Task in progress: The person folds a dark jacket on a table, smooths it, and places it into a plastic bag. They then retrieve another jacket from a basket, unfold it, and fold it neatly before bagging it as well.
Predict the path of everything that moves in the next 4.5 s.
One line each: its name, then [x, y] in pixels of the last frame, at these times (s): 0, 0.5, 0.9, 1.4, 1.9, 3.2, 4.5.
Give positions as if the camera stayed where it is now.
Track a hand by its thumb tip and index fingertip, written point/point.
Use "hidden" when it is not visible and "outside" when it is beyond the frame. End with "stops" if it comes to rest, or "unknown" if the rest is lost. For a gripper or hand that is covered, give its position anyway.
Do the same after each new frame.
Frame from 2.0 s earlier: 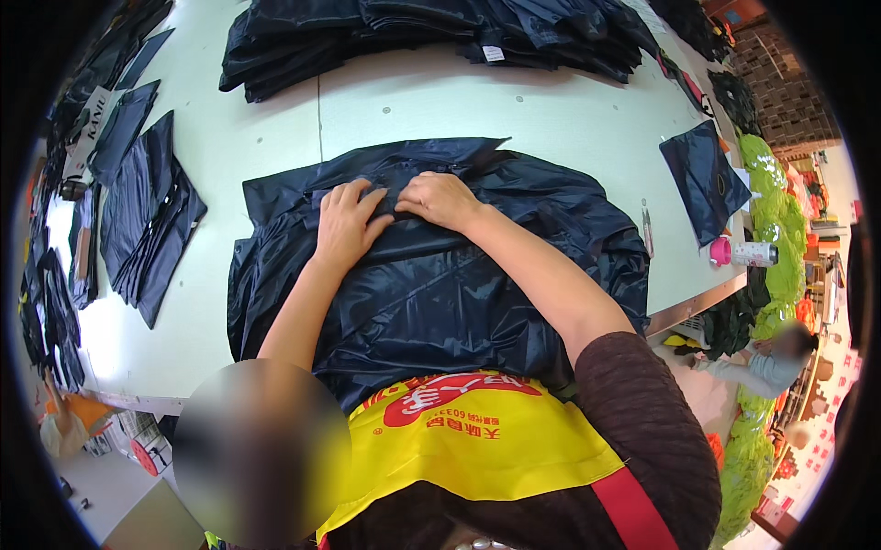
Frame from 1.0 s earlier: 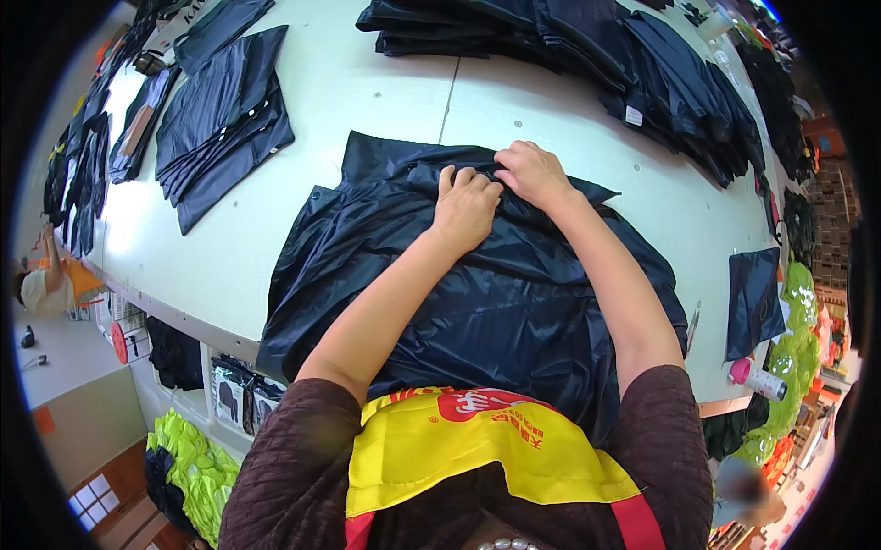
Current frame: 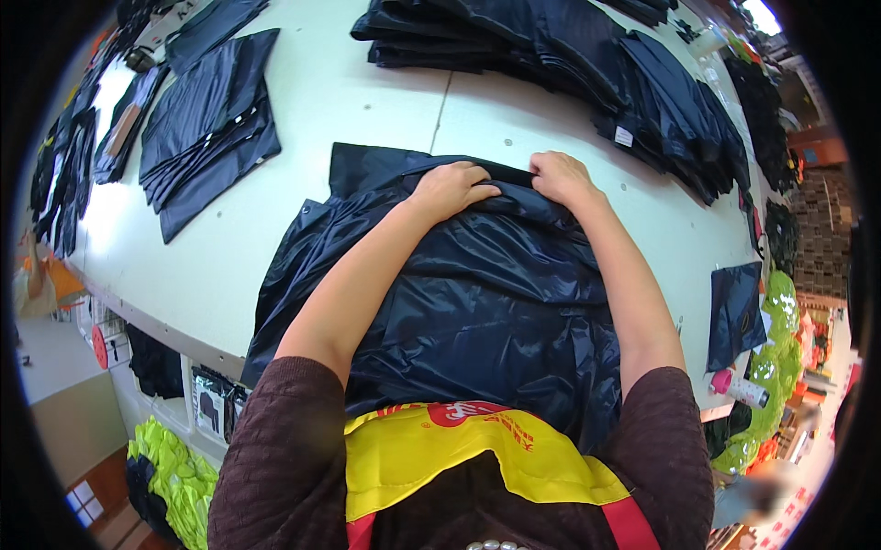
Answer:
dark navy jacket: [461, 296] [479, 298] [477, 298] [478, 300] [487, 300] [474, 306] [462, 299]
left hand: [496, 190]/[486, 179] [528, 210]/[542, 198] [533, 195]/[519, 195] [541, 218]/[542, 203] [555, 212]/[550, 196] [464, 182]/[453, 182] [455, 199]/[464, 183]
right hand: [534, 178]/[535, 174] [537, 189]/[539, 186] [553, 187]/[550, 185] [549, 185]/[549, 185] [571, 204]/[572, 195] [514, 189]/[510, 192] [502, 178]/[499, 177]

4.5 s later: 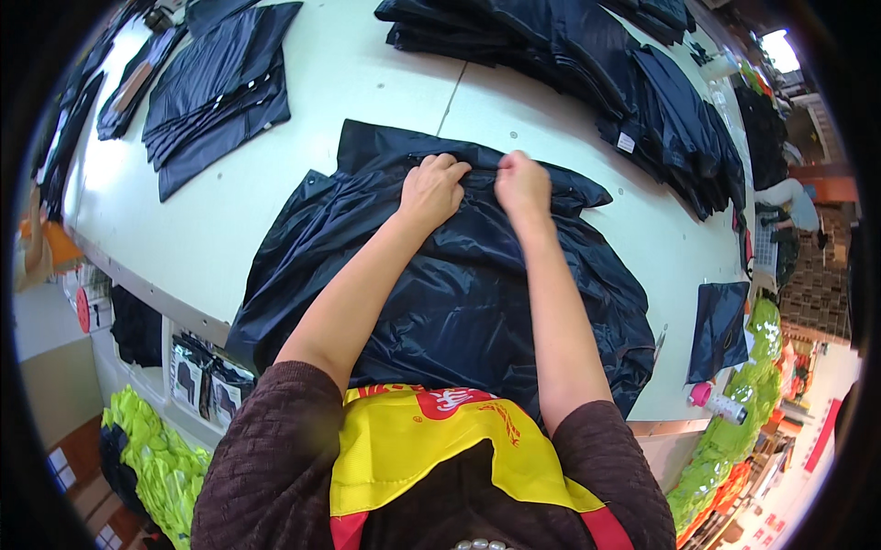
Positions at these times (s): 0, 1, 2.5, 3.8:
dark navy jacket: [454, 282] [443, 280] [444, 273] [474, 283]
left hand: [457, 183]/[468, 168] [394, 157]/[395, 137] [319, 233]/[319, 214] [557, 156]/[551, 125]
right hand: [505, 168]/[502, 167] [432, 156]/[433, 152] [688, 338]/[681, 341] [591, 302]/[606, 304]

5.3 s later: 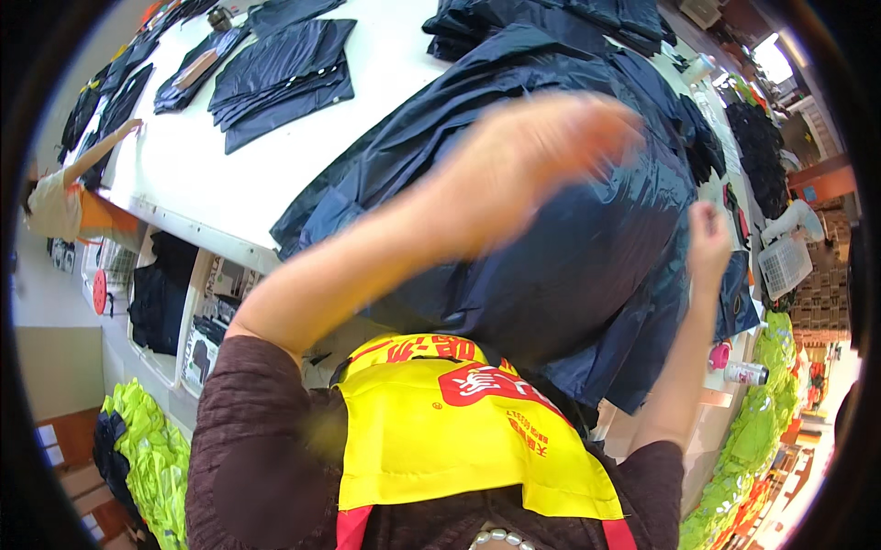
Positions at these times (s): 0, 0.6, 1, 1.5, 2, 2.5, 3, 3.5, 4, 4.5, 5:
dark navy jacket: [551, 234] [500, 213] [506, 214] [511, 207] [508, 210] [504, 215] [504, 217] [505, 211] [503, 208] [500, 210] [487, 212]
small thread snips: hidden hidden hidden [485, 236] [479, 276] [535, 252] [484, 281] [519, 270] [510, 240] [455, 295] [483, 296]
left hand: [598, 127]/[612, 125] [447, 447]/[470, 418] [355, 220]/[355, 210] [425, 262]/[431, 270] [440, 262]/[449, 274] [444, 269]/[453, 278] [442, 266]/[455, 279] [435, 258]/[450, 267] [439, 261]/[452, 275] [438, 269]/[448, 278] [419, 269]/[426, 270]
right hand: [697, 206]/[697, 205] [515, 287]/[510, 291] [480, 279]/[484, 280] [464, 253]/[459, 252] [463, 282]/[467, 266] [524, 264]/[509, 259] [488, 296]/[491, 271] [487, 285]/[499, 265] [486, 253]/[489, 257] [457, 287]/[456, 277] [465, 322]/[471, 293]

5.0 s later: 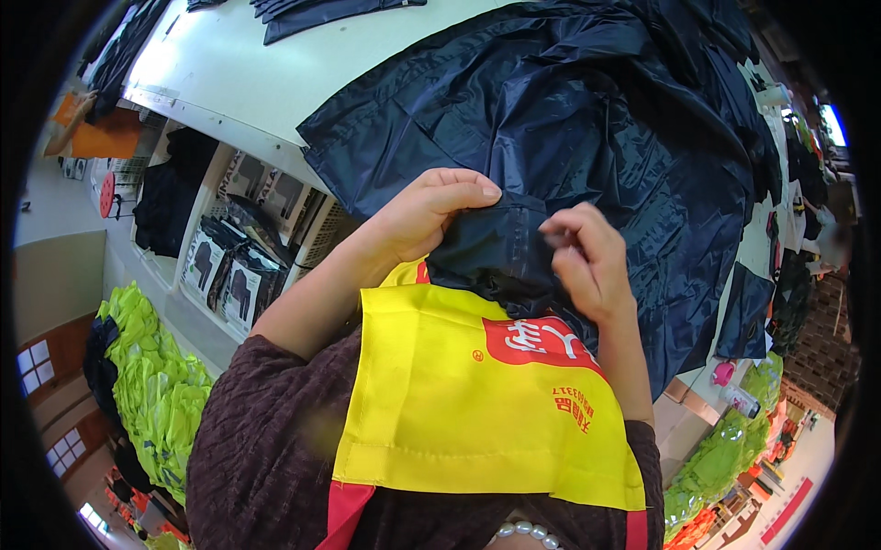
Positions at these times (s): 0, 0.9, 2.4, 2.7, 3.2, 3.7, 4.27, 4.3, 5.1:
dark navy jacket: [571, 151] [573, 149] [553, 161] [539, 161] [516, 152] [504, 153] [498, 154] [498, 152] [518, 149]
small thread snips: [559, 239] hidden [582, 212] [516, 254] [558, 241] [448, 193] [343, 159] [343, 152] [357, 152]
left hand: [489, 193]/[496, 195] [493, 193]/[501, 197] [456, 190]/[458, 185] [425, 235]/[414, 228] [319, 171]/[319, 185] [313, 174]/[317, 180] [318, 171]/[321, 174] [323, 175]/[325, 178] [347, 194]/[344, 195]
right hand: [533, 264]/[545, 233] [558, 207]/[560, 200] [571, 214]/[575, 213] [516, 261]/[518, 251] [531, 263]/[539, 255] [456, 213]/[453, 206] [349, 165]/[353, 148] [348, 160]/[353, 142] [349, 164]/[356, 159]

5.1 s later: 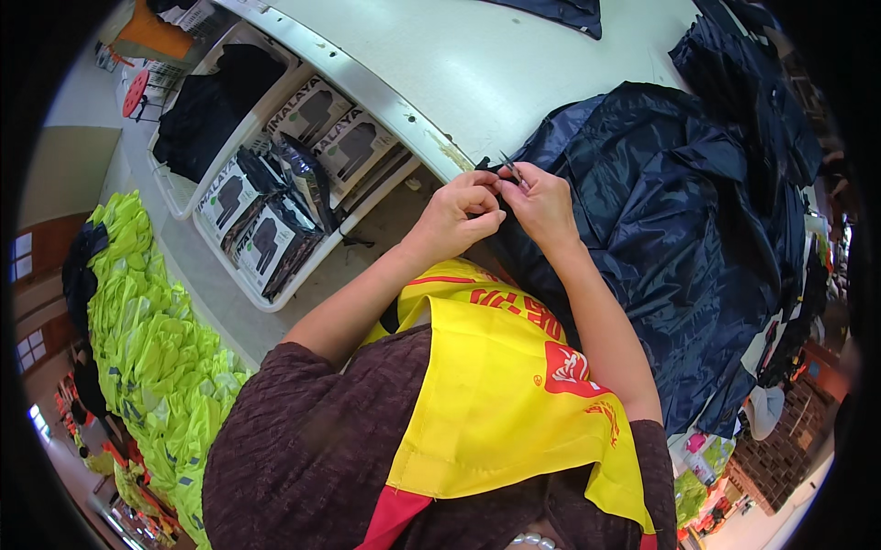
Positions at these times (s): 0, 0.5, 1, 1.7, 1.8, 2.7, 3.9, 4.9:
dark navy jacket: [654, 241] [660, 241] [673, 243] [671, 246] [670, 248] [662, 250] [678, 277] [677, 326]
small thread snips: [515, 173] [562, 196] [586, 192] [594, 194] [589, 207] [580, 217] [662, 316] hidden
left hand: [498, 217]/[492, 215] [498, 194]/[498, 172] [532, 215]/[540, 198] [541, 208]/[546, 209] [534, 204]/[537, 205] [538, 211]/[536, 214] [363, 133]/[373, 132] [545, 137]/[567, 115]
right hand: [502, 182]/[508, 178] [528, 194]/[530, 197] [553, 195]/[553, 197] [585, 204]/[581, 202] [585, 217]/[587, 216] [580, 230]/[592, 229] [654, 324]/[659, 315] [651, 403]/[659, 400]

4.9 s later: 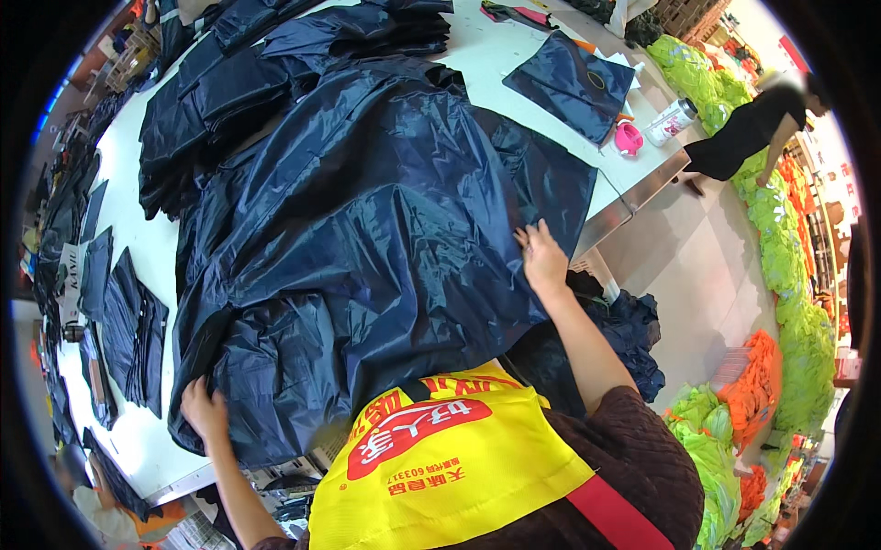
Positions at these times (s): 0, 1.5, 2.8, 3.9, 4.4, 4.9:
dark navy jacket: [385, 254] [278, 295] [254, 346] [250, 346] [245, 359] [247, 359]
small thread snips: hidden hidden [355, 311] [351, 330] [367, 362] [376, 378]
left hand: [223, 397]/[207, 380] [291, 305]/[297, 290] [304, 337]/[321, 343] [322, 366]/[334, 360] [328, 391]/[315, 332] [329, 383]/[315, 328]
right hand: [531, 242]/[532, 226] [323, 157]/[310, 150] [342, 331]/[345, 328] [334, 357]/[337, 348] [347, 369]/[339, 359] [362, 375]/[335, 370]

